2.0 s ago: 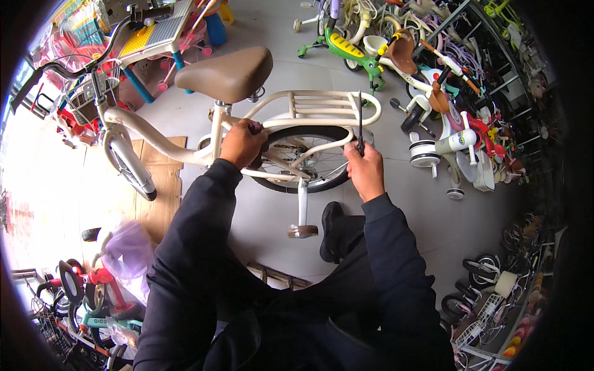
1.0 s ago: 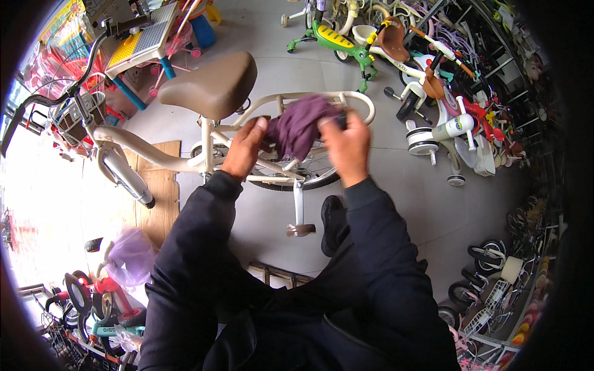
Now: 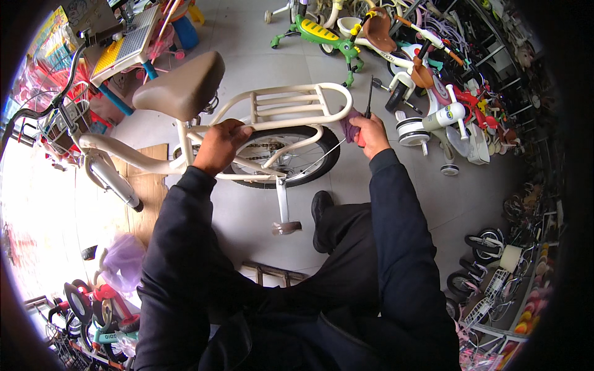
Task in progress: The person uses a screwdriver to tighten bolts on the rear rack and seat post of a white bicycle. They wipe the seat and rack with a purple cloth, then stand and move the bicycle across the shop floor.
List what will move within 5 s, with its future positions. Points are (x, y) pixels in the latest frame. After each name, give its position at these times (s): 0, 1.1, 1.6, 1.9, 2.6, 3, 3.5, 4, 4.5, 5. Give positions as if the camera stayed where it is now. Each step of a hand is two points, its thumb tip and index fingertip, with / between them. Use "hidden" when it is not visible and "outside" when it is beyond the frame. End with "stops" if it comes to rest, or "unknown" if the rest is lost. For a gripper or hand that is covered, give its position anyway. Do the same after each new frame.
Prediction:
white children's bicycle with brown saddle: (188, 148) (182, 199) (185, 195) (190, 189) (168, 185) (172, 183) (174, 181) (174, 180) (179, 178) (181, 175)
red-handled screwdriver: (368, 111) (275, 188) (369, 178) (367, 170) (355, 170) (352, 168) (353, 168) (355, 167) (356, 167) (359, 164)
purple cloth: (352, 125) (279, 201) (285, 204) (282, 198) (257, 195) (262, 194) (263, 193) (265, 191) (272, 187) (274, 185)
left hand: (249, 129)/(244, 130) (292, 209)/(281, 180) (281, 208)/(277, 187) (274, 206)/(271, 188) (254, 199)/(250, 184) (255, 199)/(251, 184) (258, 197)/(253, 182) (263, 194)/(256, 181) (270, 191)/(262, 178) (272, 190)/(265, 178)
right hand: (353, 118)/(353, 117) (288, 208)/(288, 191) (380, 181)/(379, 171) (377, 166)/(378, 163) (367, 166)/(370, 164) (368, 165)/(365, 160) (366, 171)/(365, 162) (365, 169)/(365, 164) (356, 172)/(370, 167) (357, 168)/(371, 160)

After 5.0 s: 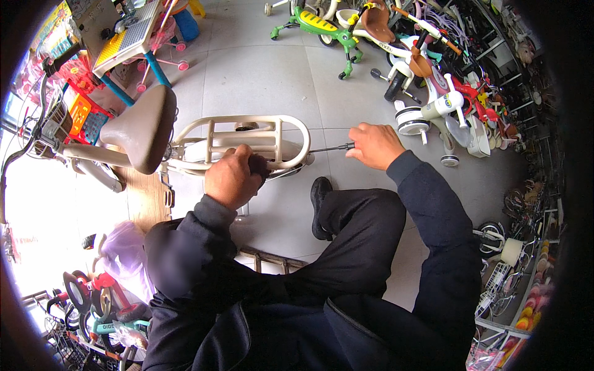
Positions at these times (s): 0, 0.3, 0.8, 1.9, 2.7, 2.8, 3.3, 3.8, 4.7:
red-handled screwdriver: (347, 147) (347, 148) (352, 146) (351, 156) (352, 149) (352, 149) (351, 149) (349, 149) (339, 118)
purple cloth: (258, 167) (259, 166) (261, 163) (263, 161) (263, 160) (264, 159) (264, 160) (266, 160) (274, 161)
left hand: (256, 172)/(249, 160) (256, 172)/(249, 158) (255, 171)/(252, 154) (260, 167)/(253, 153) (262, 166)/(254, 154) (262, 165)/(253, 155) (261, 166)/(255, 152) (263, 166)/(256, 154) (275, 172)/(273, 155)
right hand: (344, 150)/(360, 143) (347, 152)/(362, 148) (353, 146)/(371, 150) (352, 158)/(364, 161) (352, 154)/(365, 151) (352, 154)/(365, 152) (348, 152)/(365, 150) (348, 149)/(365, 151) (324, 133)/(331, 129)

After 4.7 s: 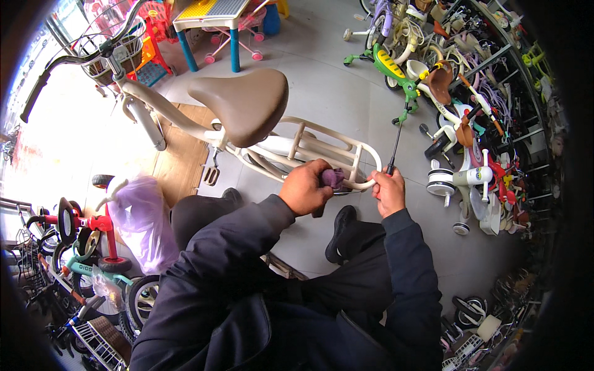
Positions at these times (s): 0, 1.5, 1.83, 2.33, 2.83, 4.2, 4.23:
white children's bicycle with brown saddle: (232, 144) (280, 151) (277, 153) (272, 152) stops
red-handled screwdriver: (392, 163) (431, 163) (430, 163) (427, 165) (425, 165) (418, 159) (418, 160)
purple cloth: (330, 181) (284, 190) (244, 175) (294, 185) (315, 190) (319, 190) (312, 190)
left hand: (328, 191)/(330, 175) (285, 188)/(278, 189) (235, 171)/(229, 174) (283, 177)/(280, 178) (312, 181)/(313, 180) (314, 187)/(311, 181) (309, 187)/(306, 181)
right hand: (375, 171)/(381, 170) (420, 170)/(422, 172) (419, 170)/(422, 172) (417, 169)/(420, 171) (415, 169)/(417, 171) (411, 165)/(412, 167) (411, 165)/(412, 167)

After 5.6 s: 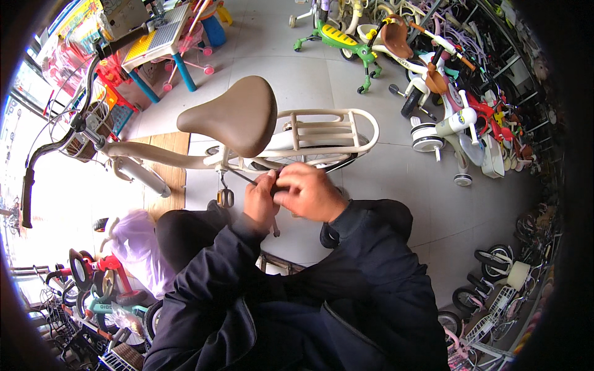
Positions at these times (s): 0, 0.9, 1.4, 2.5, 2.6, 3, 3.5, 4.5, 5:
white children's bicycle with brown saddle: (227, 156) (229, 157) (224, 141) (223, 142) (223, 141) (222, 141) (221, 140) (219, 142) (219, 144)
red-handled screwdriver: (258, 185) (200, 137) (193, 99) (194, 89) (193, 89) (194, 89) (196, 92) (201, 93) (200, 96)
purple cloth: (278, 185) (307, 197) (303, 202) (291, 203) (298, 195) (297, 186) (256, 177) (253, 169) (276, 172)
left hand: (270, 168)/(283, 173) (210, 121)/(214, 108) (204, 89)/(206, 80) (204, 79)/(205, 72) (203, 79)/(204, 73) (205, 80)/(205, 75) (204, 83)/(204, 78) (209, 88)/(207, 81) (208, 90)/(206, 85)
right hand: (281, 191)/(285, 179) (304, 192)/(313, 195) (302, 199)/(310, 196) (298, 204)/(302, 197) (303, 196)/(309, 191) (291, 193)/(301, 192) (259, 171)/(264, 170) (255, 168)/(261, 170) (295, 168)/(292, 170)

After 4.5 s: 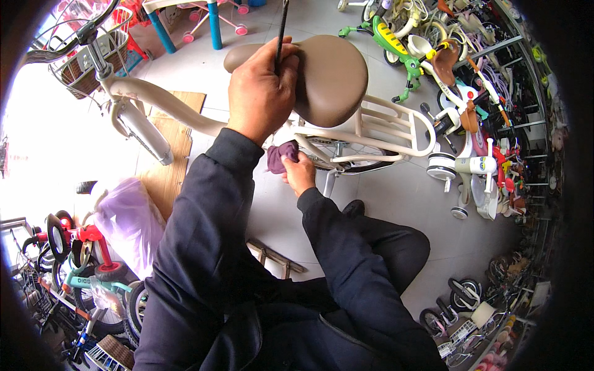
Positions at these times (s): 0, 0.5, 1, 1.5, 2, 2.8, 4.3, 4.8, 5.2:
white children's bicycle with brown saddle: (274, 128) (273, 130) (269, 135) (271, 132) (271, 132) (271, 134) (270, 150) (269, 148) (264, 145)
red-handled screwdriver: (278, 61) (276, 65) (269, 65) (269, 64) (273, 64) (274, 64) (306, 95) (262, 95) (252, 89)
purple cloth: (281, 156) (304, 165) (340, 160) (310, 181) (290, 157) (335, 148) (365, 163) (310, 88) (340, 82)
left hand: (294, 59)/(293, 48) (292, 61)/(290, 53) (288, 61)/(286, 51) (285, 61)/(286, 52) (286, 62)/(287, 55) (285, 64)/(287, 56) (314, 97)/(313, 90) (285, 89)/(288, 80) (269, 85)/(260, 70)
right hand: (285, 157)/(288, 159) (326, 166)/(321, 167) (343, 163)/(348, 161) (323, 165)/(329, 164) (311, 147)/(315, 136) (353, 148)/(352, 140) (377, 162)/(380, 143) (319, 110)/(323, 85) (341, 108)/(351, 90)

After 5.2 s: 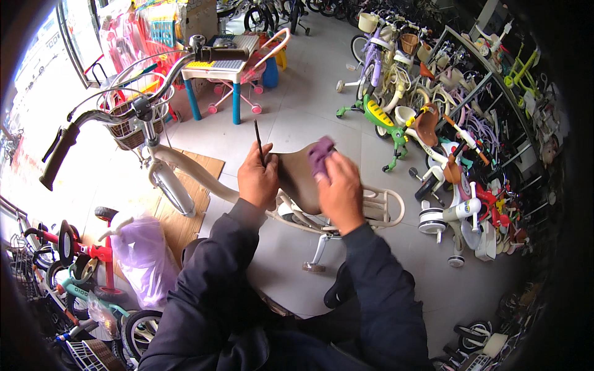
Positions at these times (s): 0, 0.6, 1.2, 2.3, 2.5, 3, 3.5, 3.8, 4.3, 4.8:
white children's bicycle with brown saddle: (269, 202) (267, 199) (273, 201) (252, 268) (252, 268) (252, 268) (250, 268) (252, 266) (252, 264) (246, 261)
red-handled screwdriver: (263, 160) (262, 161) (253, 161) (262, 208) (263, 204) (273, 205) (268, 249) (268, 250) (266, 250) (253, 250)
purple cloth: (321, 155) (359, 189) (353, 200) (297, 195) (277, 198) (252, 178) (236, 216) stops
left hand: (274, 158)/(269, 147) (272, 157)/(268, 150) (268, 157)/(266, 158) (276, 193)/(287, 179) (274, 182)/(284, 180) (237, 156)/(242, 158) (255, 211)/(242, 210) stops
right hand: (322, 173)/(329, 160) (366, 190)/(371, 187) (361, 203)/(366, 196) (299, 204)/(309, 200) (274, 202)/(282, 191) (284, 221)/(286, 202) (280, 262)/(279, 245) (278, 263)/(276, 247) (276, 263)/(272, 247) (257, 270)/(261, 255)

